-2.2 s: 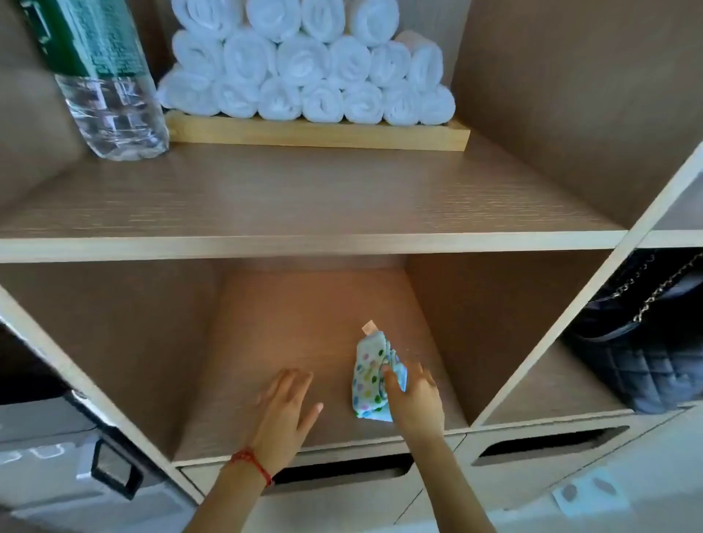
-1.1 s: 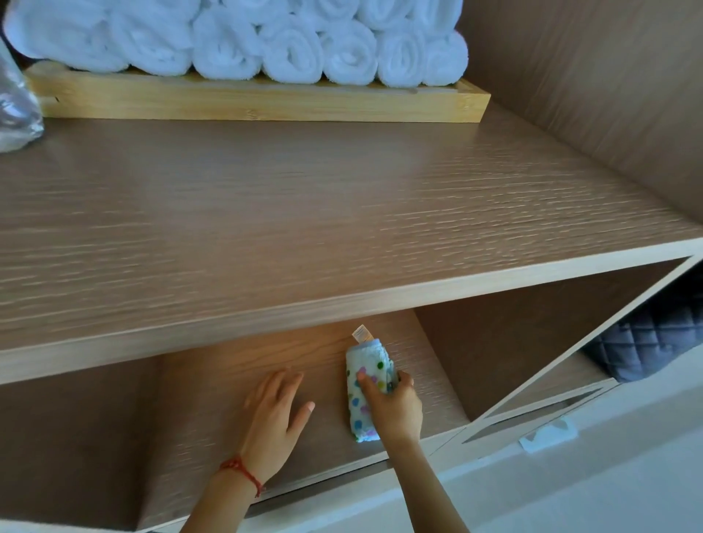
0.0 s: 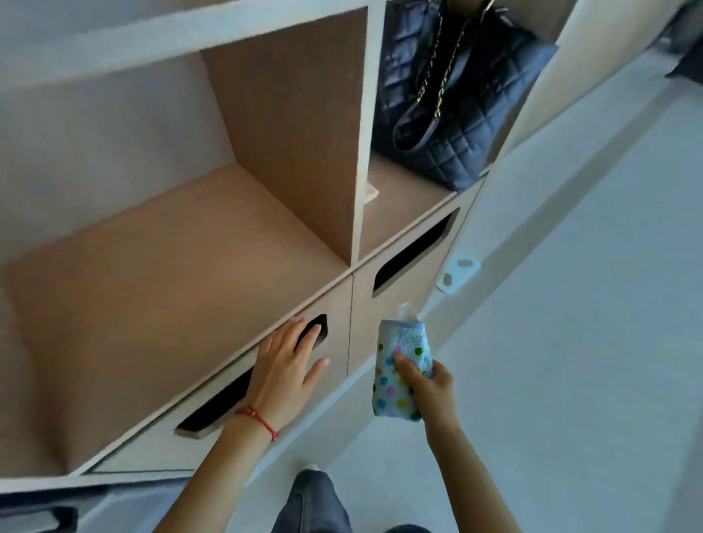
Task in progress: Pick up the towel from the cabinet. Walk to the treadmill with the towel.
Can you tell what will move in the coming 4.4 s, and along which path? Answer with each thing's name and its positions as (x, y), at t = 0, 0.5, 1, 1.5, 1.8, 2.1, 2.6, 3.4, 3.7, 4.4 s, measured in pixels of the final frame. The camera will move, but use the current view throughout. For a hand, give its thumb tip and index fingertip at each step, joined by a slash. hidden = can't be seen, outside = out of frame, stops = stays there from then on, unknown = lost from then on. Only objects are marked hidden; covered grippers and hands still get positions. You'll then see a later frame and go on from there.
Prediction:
light blue polka-dot towel: (401, 369) (640, 518) outside outside outside outside outside outside outside outside
left hand: (326, 343)/(314, 335) (563, 441)/(519, 427) (657, 391)/(623, 375) outside outside outside outside outside outside outside
right hand: (390, 355)/(397, 363) (643, 499)/(632, 507) outside outside outside outside outside outside outside outside

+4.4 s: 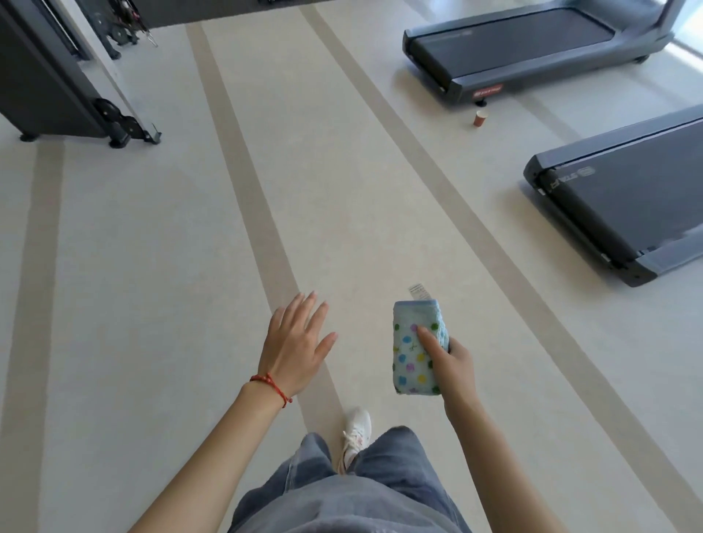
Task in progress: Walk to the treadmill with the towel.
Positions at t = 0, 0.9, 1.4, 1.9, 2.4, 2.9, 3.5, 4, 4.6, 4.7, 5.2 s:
light blue polka-dot towel: (420, 347) (530, 207) (610, 178) outside outside outside outside outside outside outside outside
left hand: (336, 322)/(321, 314) (495, 149)/(485, 156) (580, 126)/(567, 135) (688, 83)/(668, 93) outside outside outside outside outside outside outside
right hand: (417, 328)/(419, 340) (542, 195)/(533, 205) (623, 167)/(612, 178) outside outside outside outside outside outside outside outside

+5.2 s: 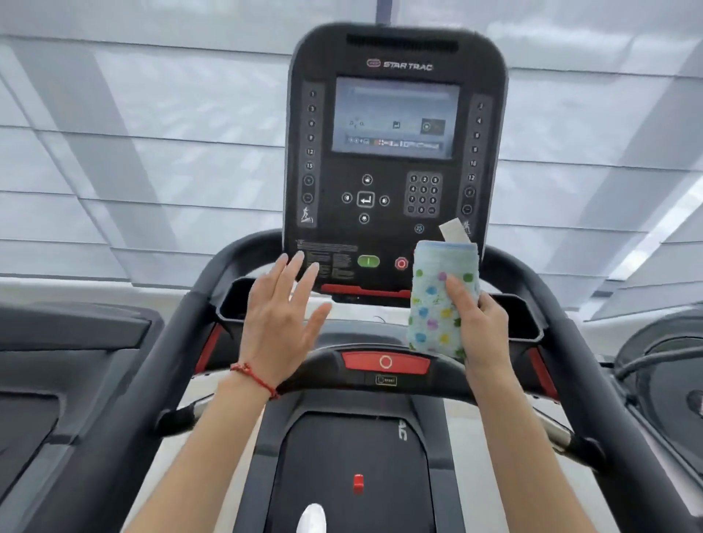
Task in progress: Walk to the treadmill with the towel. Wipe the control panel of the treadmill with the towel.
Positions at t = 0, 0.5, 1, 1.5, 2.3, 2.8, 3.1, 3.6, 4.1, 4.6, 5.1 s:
light blue polka-dot towel: (443, 299) (416, 151) (411, 110) (362, 100) (424, 102) (359, 103) (434, 118) (349, 116) (453, 121) (365, 121) (308, 70)
left hand: (327, 293)/(311, 267) (308, 180)/(299, 158) (315, 170)/(306, 146) (316, 166)/(306, 143) (314, 165)/(306, 142) (315, 167)/(306, 143) (316, 166)/(306, 143) (316, 167)/(306, 142) (317, 168)/(307, 144) (310, 179)/(298, 159) (289, 183)/(283, 162)
right hand: (445, 277)/(440, 285) (415, 130)/(420, 146) (410, 90)/(433, 101) (354, 87)/(378, 86) (431, 79)/(449, 75) (363, 76)/(369, 98) (448, 89)/(445, 114) (358, 91)/(361, 115) (467, 94)/(467, 116) (376, 95)/(375, 115) (311, 43)/(324, 58)

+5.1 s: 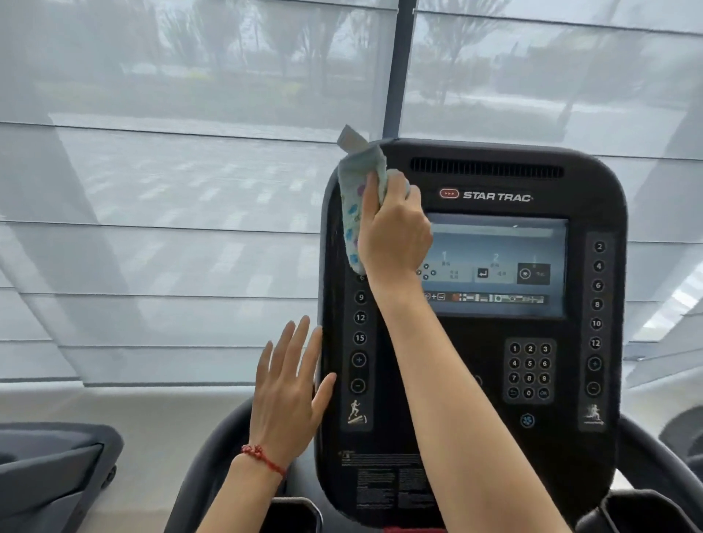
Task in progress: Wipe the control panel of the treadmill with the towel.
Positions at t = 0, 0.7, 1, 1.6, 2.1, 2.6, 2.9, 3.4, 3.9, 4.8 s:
light blue polka-dot towel: (362, 207) (360, 265) (379, 351) (359, 304) (490, 366) (400, 377) (521, 412) (380, 423) (526, 446) (559, 363)
left hand: (331, 364)/(318, 325) (329, 388)/(316, 345) (332, 395)/(319, 352) (332, 396)/(319, 354) (343, 392)/(340, 351) (348, 388)/(343, 347) (345, 391)/(344, 349) (335, 389)/(342, 350) (411, 420)/(413, 378) (491, 395)/(487, 354)
right hand: (373, 176)/(384, 188) (370, 238)/(385, 238) (389, 325)/(399, 329) (369, 278)/(381, 287) (510, 345)/(512, 356) (414, 347)/(422, 356) (543, 396)/(540, 411) (405, 399)/(412, 404) (551, 428)/(544, 439) (585, 331)/(572, 343)

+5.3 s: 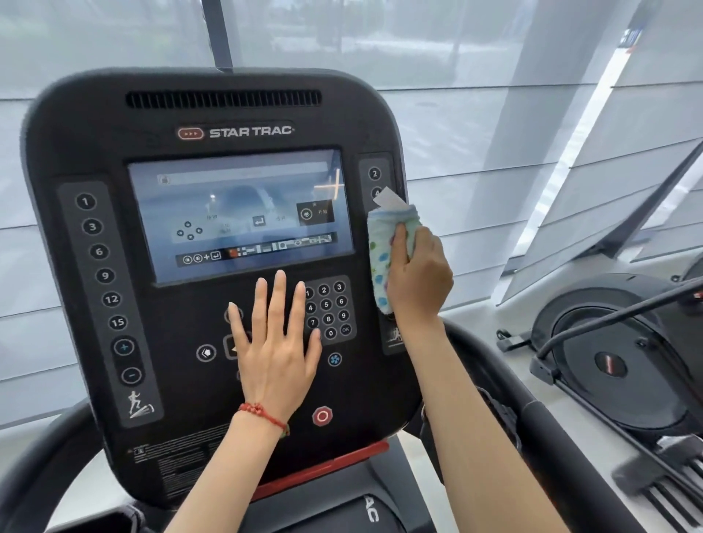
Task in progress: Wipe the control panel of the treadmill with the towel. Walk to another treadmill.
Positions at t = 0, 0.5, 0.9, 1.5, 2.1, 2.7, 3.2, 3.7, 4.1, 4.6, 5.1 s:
light blue polka-dot towel: (390, 258) (378, 139) (377, 186) (395, 327) (387, 492) outside outside hidden hidden hidden hidden
left hand: (311, 320)/(294, 280) (312, 321)/(295, 280) (312, 321)/(296, 280) (303, 353)/(282, 311) (249, 525)/(225, 467) outside unknown
right hand: (401, 225)/(406, 241) (394, 98)/(400, 119) (384, 155)/(392, 170) (401, 296)/(405, 312) (395, 442)/(392, 474) outside outside unknown

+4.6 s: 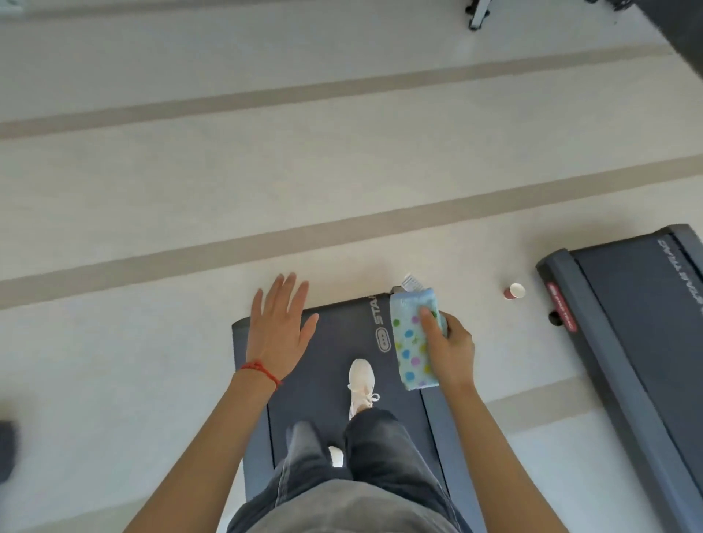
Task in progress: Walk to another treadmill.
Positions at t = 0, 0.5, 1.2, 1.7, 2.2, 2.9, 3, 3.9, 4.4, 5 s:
light blue polka-dot towel: (417, 339) (389, 204) (367, 99) (398, 61) (424, 31) (519, 23) (531, 21) (623, 20) (694, 32) outside
left hand: (315, 303)/(301, 294) (292, 194)/(278, 185) (286, 73)/(276, 81) (337, 43)/(328, 53) outside/(375, 13) outside/(488, 1) outside outside (697, 7)/(700, 15) outside
right hand: (426, 308)/(424, 326) (392, 176)/(393, 194) (371, 77)/(368, 95) (403, 44)/(399, 59) (433, 16)/(427, 31) (531, 15)/(522, 23) (545, 14)/(535, 20) (639, 17)/(629, 21) outside/(699, 34) outside

